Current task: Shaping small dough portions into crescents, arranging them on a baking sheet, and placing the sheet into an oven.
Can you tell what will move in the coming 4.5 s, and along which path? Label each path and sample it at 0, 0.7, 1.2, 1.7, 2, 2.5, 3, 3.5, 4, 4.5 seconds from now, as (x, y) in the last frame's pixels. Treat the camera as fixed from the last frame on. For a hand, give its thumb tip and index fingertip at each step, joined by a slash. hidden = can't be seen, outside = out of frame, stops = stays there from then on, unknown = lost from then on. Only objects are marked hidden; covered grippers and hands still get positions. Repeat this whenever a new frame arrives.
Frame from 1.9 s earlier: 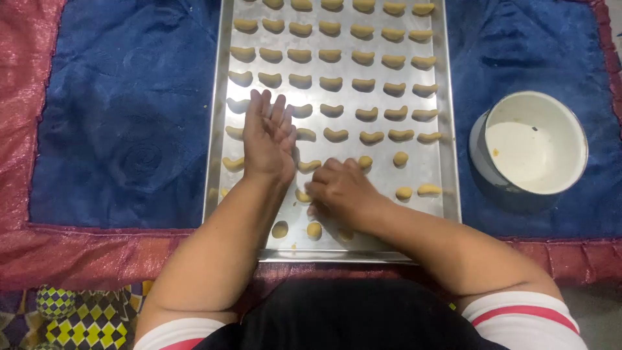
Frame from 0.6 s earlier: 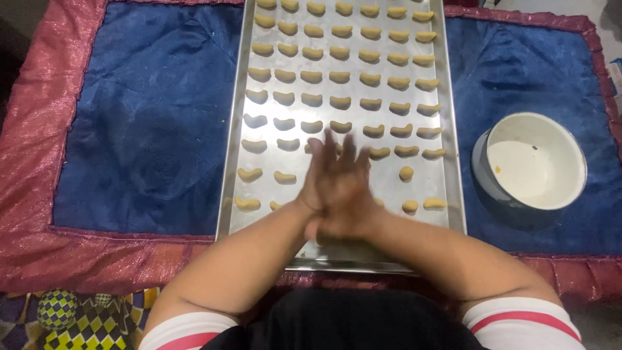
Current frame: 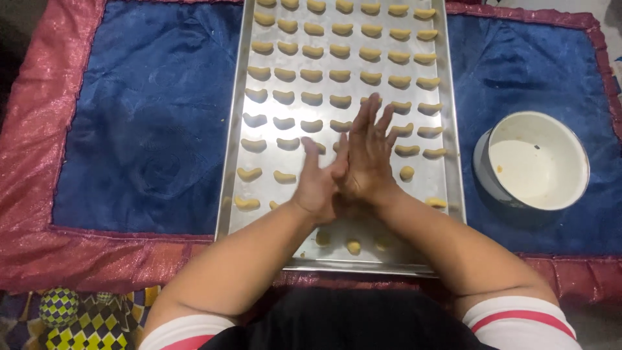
left hand: (300, 135)/(361, 129) (290, 130)/(349, 121) (298, 121)/(372, 122) (308, 141)/(351, 139) (311, 138)/(376, 140) (302, 140)/(347, 137) (286, 137)/(359, 121) (308, 128)/(378, 126) (310, 144)/(355, 141) (295, 138)/(355, 123)
right hand: (332, 178)/(365, 105) (316, 189)/(342, 128) (332, 169)/(355, 116) (310, 254)/(327, 158) (328, 168)/(356, 121) (308, 252)/(325, 158) (319, 184)/(338, 131) (321, 173)/(361, 118) (307, 257)/(321, 160) (306, 216)/(332, 142)

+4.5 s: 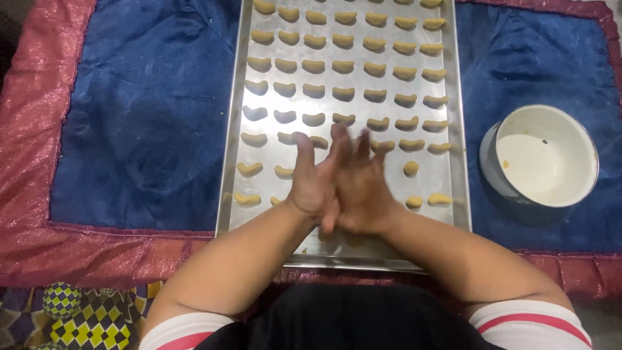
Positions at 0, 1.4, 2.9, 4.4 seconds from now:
left hand: (297, 133)/(359, 117) (315, 127)/(378, 123) (310, 151)/(365, 128) (297, 135)/(349, 125)
right hand: (308, 212)/(335, 136) (326, 164)/(364, 112) (339, 200)/(373, 112) (360, 165)/(371, 142)

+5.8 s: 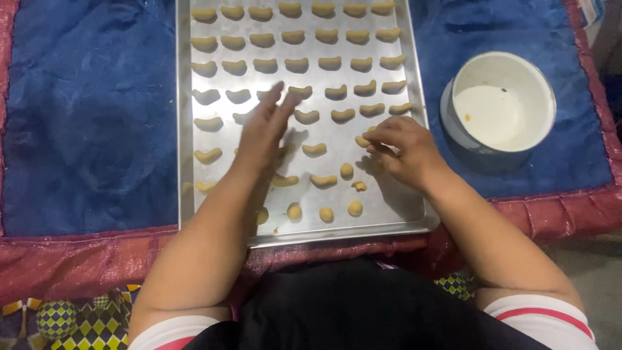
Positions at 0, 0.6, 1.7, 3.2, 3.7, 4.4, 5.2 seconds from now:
small yellow dough piece: (363, 142) (343, 146) (351, 148) stops
small yellow dough piece: (346, 170) (346, 170) hidden hidden hidden (349, 202) (347, 202)
left hand: (297, 89)/(279, 83) (262, 87)/(250, 77) (281, 147)/(343, 133) (275, 164)/(345, 133) (297, 177)/(355, 148) (292, 185)/(350, 143) (294, 181)/(351, 137)
right hand: (367, 146)/(365, 138) (351, 146)/(349, 136) (317, 263)/(320, 165) (314, 249)/(328, 160) (334, 197)/(357, 141) (345, 221)/(363, 127) (321, 200)/(368, 127)

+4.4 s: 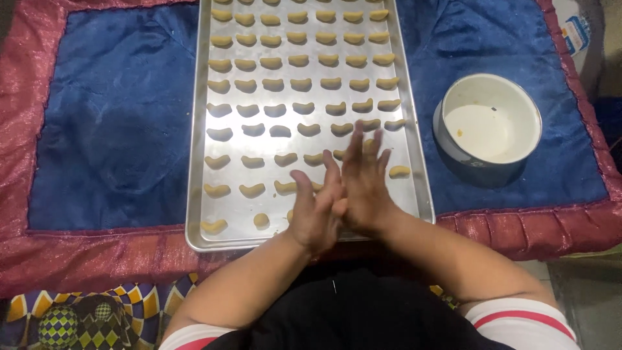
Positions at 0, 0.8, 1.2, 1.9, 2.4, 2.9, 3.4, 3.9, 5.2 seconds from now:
small yellow dough piece: (342, 202) (340, 202) (335, 205) (336, 209) (363, 166) (351, 179) (351, 179) hidden hidden
small yellow dough piece: (369, 147) (369, 147) (369, 147) (369, 147) (369, 147) (369, 145) (356, 153) hidden hidden
left hand: (286, 176)/(342, 147) (290, 177)/(343, 141) (293, 177)/(353, 140) (283, 177)/(327, 145) (305, 152)/(299, 126) (293, 150)/(291, 137) (311, 153)/(320, 146) (281, 157)/(339, 145) (301, 163)/(358, 147)
right hand: (336, 218)/(354, 134) (315, 198)/(358, 133) (312, 206)/(348, 143) (342, 210)/(338, 203) (371, 170)/(368, 161) (364, 172)/(369, 167) (356, 161)/(355, 144) (318, 274)/(300, 188) (313, 277)/(332, 175)

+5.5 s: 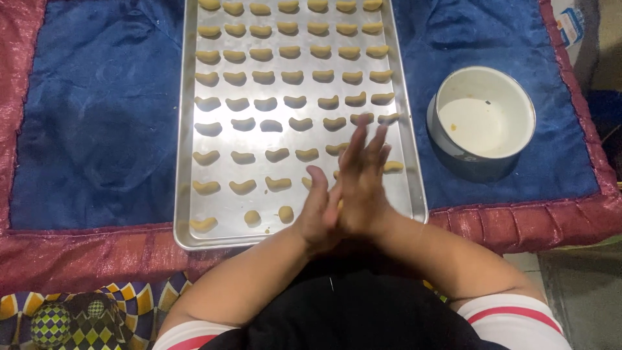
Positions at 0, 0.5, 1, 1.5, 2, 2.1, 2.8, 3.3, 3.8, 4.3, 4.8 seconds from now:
small yellow dough piece: (340, 204) (341, 203) (342, 202) (343, 202) (341, 203) (340, 204) (337, 208) (338, 202) (337, 206) (357, 177) (363, 144)
left hand: (317, 168)/(365, 155) (293, 168)/(355, 150) (274, 167)/(339, 140) (308, 174)/(356, 133) (286, 179)/(353, 144) (298, 182)/(361, 142) (298, 173)/(362, 135) (276, 170)/(339, 145) (288, 169)/(314, 141) (327, 161)/(318, 135) (303, 156)/(303, 144)
right hand: (312, 206)/(361, 132) (306, 290)/(304, 194) (309, 255)/(336, 169) (308, 201)/(350, 136) (316, 280)/(318, 183) (305, 214)/(327, 145) (324, 238)/(340, 151) (328, 197)/(357, 121) (336, 205)/(340, 201) (364, 180)/(363, 184) (370, 148)/(368, 140)

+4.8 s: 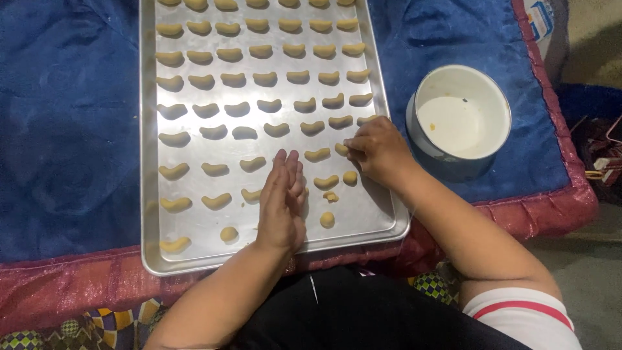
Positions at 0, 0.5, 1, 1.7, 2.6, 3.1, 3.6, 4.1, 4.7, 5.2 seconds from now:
small yellow dough piece: (326, 182) (324, 184) (367, 147) (369, 148) (369, 148) (368, 147) (372, 146) (372, 146) hidden hidden
left hand: (279, 169)/(279, 153) (285, 171)/(288, 155) (305, 171)/(300, 156) (273, 166)/(251, 128) (311, 162)/(314, 154) (304, 164)/(302, 140) (235, 178)/(236, 154) (200, 145)/(160, 92) (213, 174)/(165, 100) (207, 176)/(208, 160)
right hand: (350, 152)/(348, 144) (332, 187)/(331, 178) (371, 179)/(371, 145) (367, 155)/(364, 146) (376, 156)/(374, 142) (378, 159)/(367, 143) (311, 165)/(305, 151) (278, 170)/(280, 153) (331, 115)/(323, 110) (335, 138)/(333, 126)

